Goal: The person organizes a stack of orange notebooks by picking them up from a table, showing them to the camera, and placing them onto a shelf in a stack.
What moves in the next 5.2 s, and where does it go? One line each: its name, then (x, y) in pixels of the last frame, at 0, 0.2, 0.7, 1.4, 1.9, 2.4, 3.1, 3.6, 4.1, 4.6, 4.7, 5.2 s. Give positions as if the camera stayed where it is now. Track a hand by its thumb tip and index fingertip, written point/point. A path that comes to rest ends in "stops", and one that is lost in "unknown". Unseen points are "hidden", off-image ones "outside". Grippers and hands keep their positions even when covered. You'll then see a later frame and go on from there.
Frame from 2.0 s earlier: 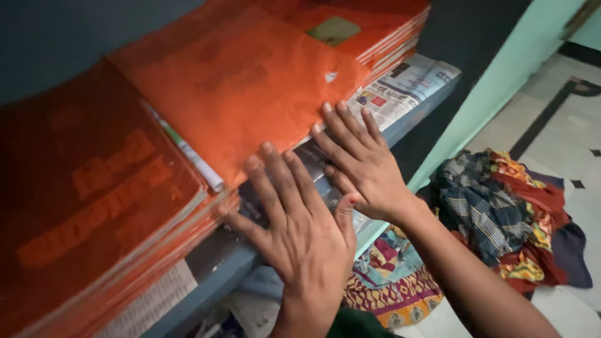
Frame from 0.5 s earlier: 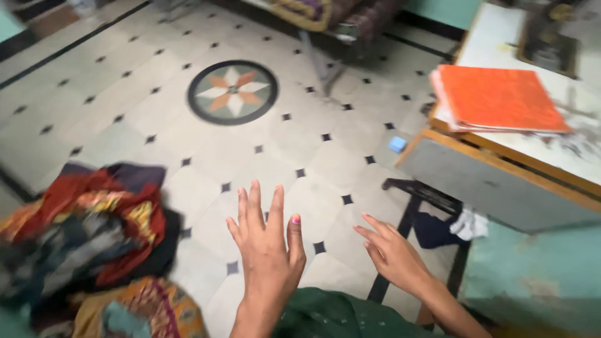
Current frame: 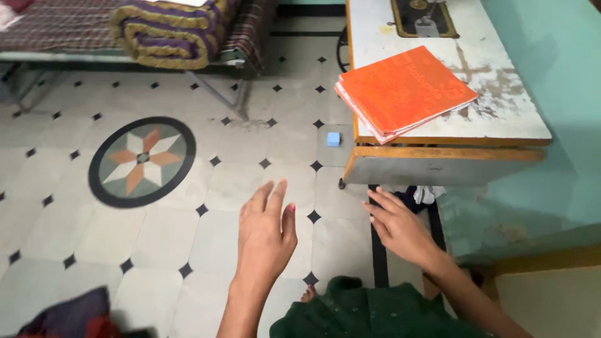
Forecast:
orange-covered Telugu textbook with deer picture: (407, 89) (407, 89) (416, 84) (409, 91) (401, 62) (394, 75) (399, 78) (402, 85) (406, 72) (411, 62) (411, 65) outside
left hand: (290, 208)/(281, 182) (305, 183)/(303, 160) (352, 82)/(345, 58) (365, 76)/(359, 67) (383, 115)/(379, 102) (386, 119)/(356, 97) (389, 120)/(361, 95) (388, 122)/(360, 95) (388, 120)/(361, 95) (387, 105)/(371, 89) (394, 103)/(376, 86) (422, 40)/(417, 17)
right hand: (374, 220)/(365, 204) (380, 193)/(373, 177) (420, 112)/(426, 93) (403, 116)/(405, 95) (387, 111)/(378, 100) (412, 85)/(427, 66) (393, 69)/(403, 51) (401, 44)/(407, 32) (344, 77)/(339, 65) (402, 138)/(390, 116) (411, 138)/(396, 119) (512, 33)/(518, 20)

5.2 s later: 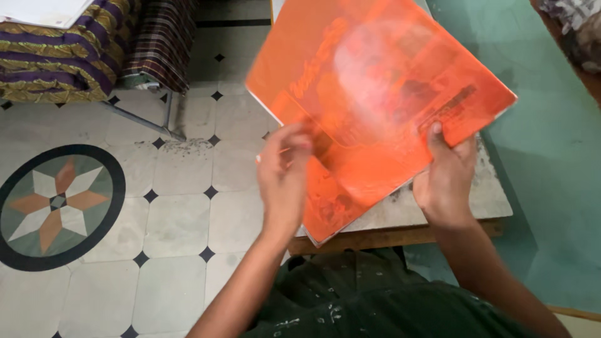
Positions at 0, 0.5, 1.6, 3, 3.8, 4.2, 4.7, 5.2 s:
orange-covered Telugu textbook with deer picture: (380, 89) (331, 150) (329, 148) (329, 154) (328, 154) (329, 152) (322, 156) (326, 138)
left hand: (316, 146)/(309, 112) (301, 178)/(299, 160) (286, 168)/(293, 163) (302, 187)/(272, 154) (299, 186)/(274, 154) (287, 178)/(274, 156) (292, 183)/(275, 151) (313, 159)/(290, 133)
right hand: (428, 125)/(434, 104) (350, 217)/(331, 223) (296, 201)/(289, 171) (275, 154)/(275, 128) (254, 136)/(250, 115) (298, 192)/(286, 169) (381, 186)/(378, 161) (358, 196)/(347, 163)

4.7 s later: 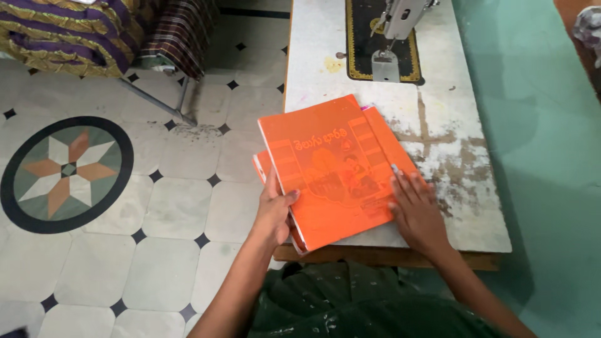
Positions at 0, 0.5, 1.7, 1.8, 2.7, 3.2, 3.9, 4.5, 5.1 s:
orange-covered Telugu textbook with deer picture: (332, 169) (340, 154) (327, 162) (327, 163) (179, 303) outside hidden hidden hidden
left hand: (299, 192)/(287, 158) (323, 174)/(303, 144) (304, 195)/(290, 171) (303, 197)/(287, 173) outside/(129, 305) outside unknown
right hand: (388, 207)/(389, 182) (363, 216)/(356, 183) (330, 222)/(324, 192) (347, 195)/(350, 167) (289, 236)/(276, 197) outside outside unknown

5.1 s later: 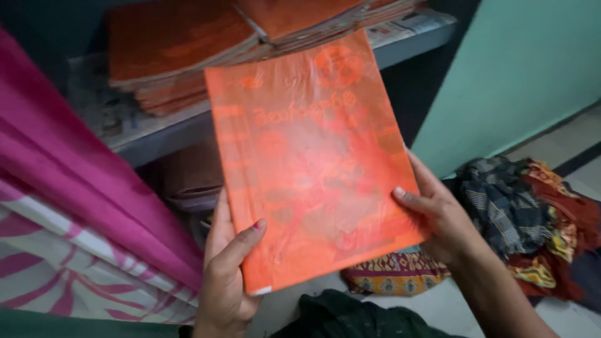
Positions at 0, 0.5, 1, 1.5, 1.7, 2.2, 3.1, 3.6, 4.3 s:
orange-covered Telugu textbook with deer picture: (315, 161) (319, 73) (316, 22) outside outside outside outside outside hidden
left hand: (261, 226)/(246, 172) (306, 176)/(247, 108) (310, 106)/(268, 58) (313, 46)/(275, 20) (297, 43)/(264, 25) (273, 39)/(253, 21) (266, 41)/(251, 37) (247, 51)/(254, 39) (330, 107)/(336, 104)
right hand: (395, 190)/(391, 146) (400, 102)/(388, 62) (424, 24)/(385, 27) (384, 14)/outside (367, 9)/outside (346, 4)/outside (350, 23)/outside (346, 72)/(352, 46) (462, 180)/(485, 164)

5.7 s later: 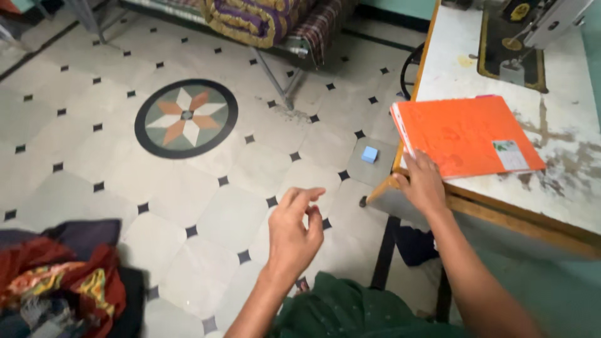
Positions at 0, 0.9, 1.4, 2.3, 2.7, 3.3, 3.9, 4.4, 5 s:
orange notebook with rose name label: (465, 136) (459, 134) (459, 126) (454, 132) (452, 136) (447, 144) (451, 138) (450, 122) (353, 145)
left hand: (311, 207)/(320, 190) (395, 123)/(396, 99) (400, 144)/(394, 129) (413, 158)/(403, 126) (411, 162)/(399, 129) (405, 167)/(395, 136) (403, 169)/(391, 139) (430, 142)/(419, 121) (350, 224)/(310, 165)
right hand: (396, 176)/(407, 154) (430, 188)/(415, 175) (475, 189)/(465, 178) (429, 145)/(441, 128) (462, 123)/(474, 106) (459, 104)/(472, 91) (406, 163)/(404, 140) (483, 171)/(458, 149) (476, 172)/(428, 153)

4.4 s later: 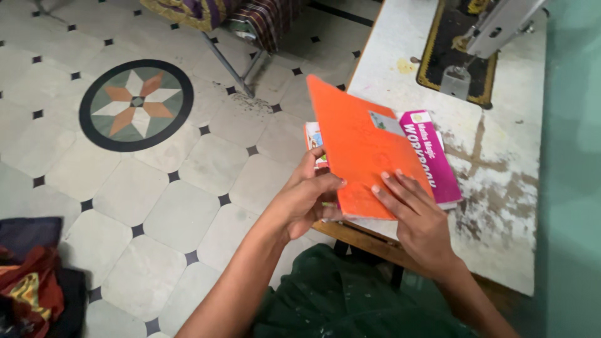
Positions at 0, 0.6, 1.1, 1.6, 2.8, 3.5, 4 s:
orange notebook with rose name label: (371, 155) (233, 193) outside outside hidden hidden hidden
left hand: (343, 180)/(340, 150) (198, 307)/(172, 220) outside outside unknown
right hand: (405, 211)/(377, 187) (383, 223)/(338, 194) (164, 335)/(153, 282) outside unknown

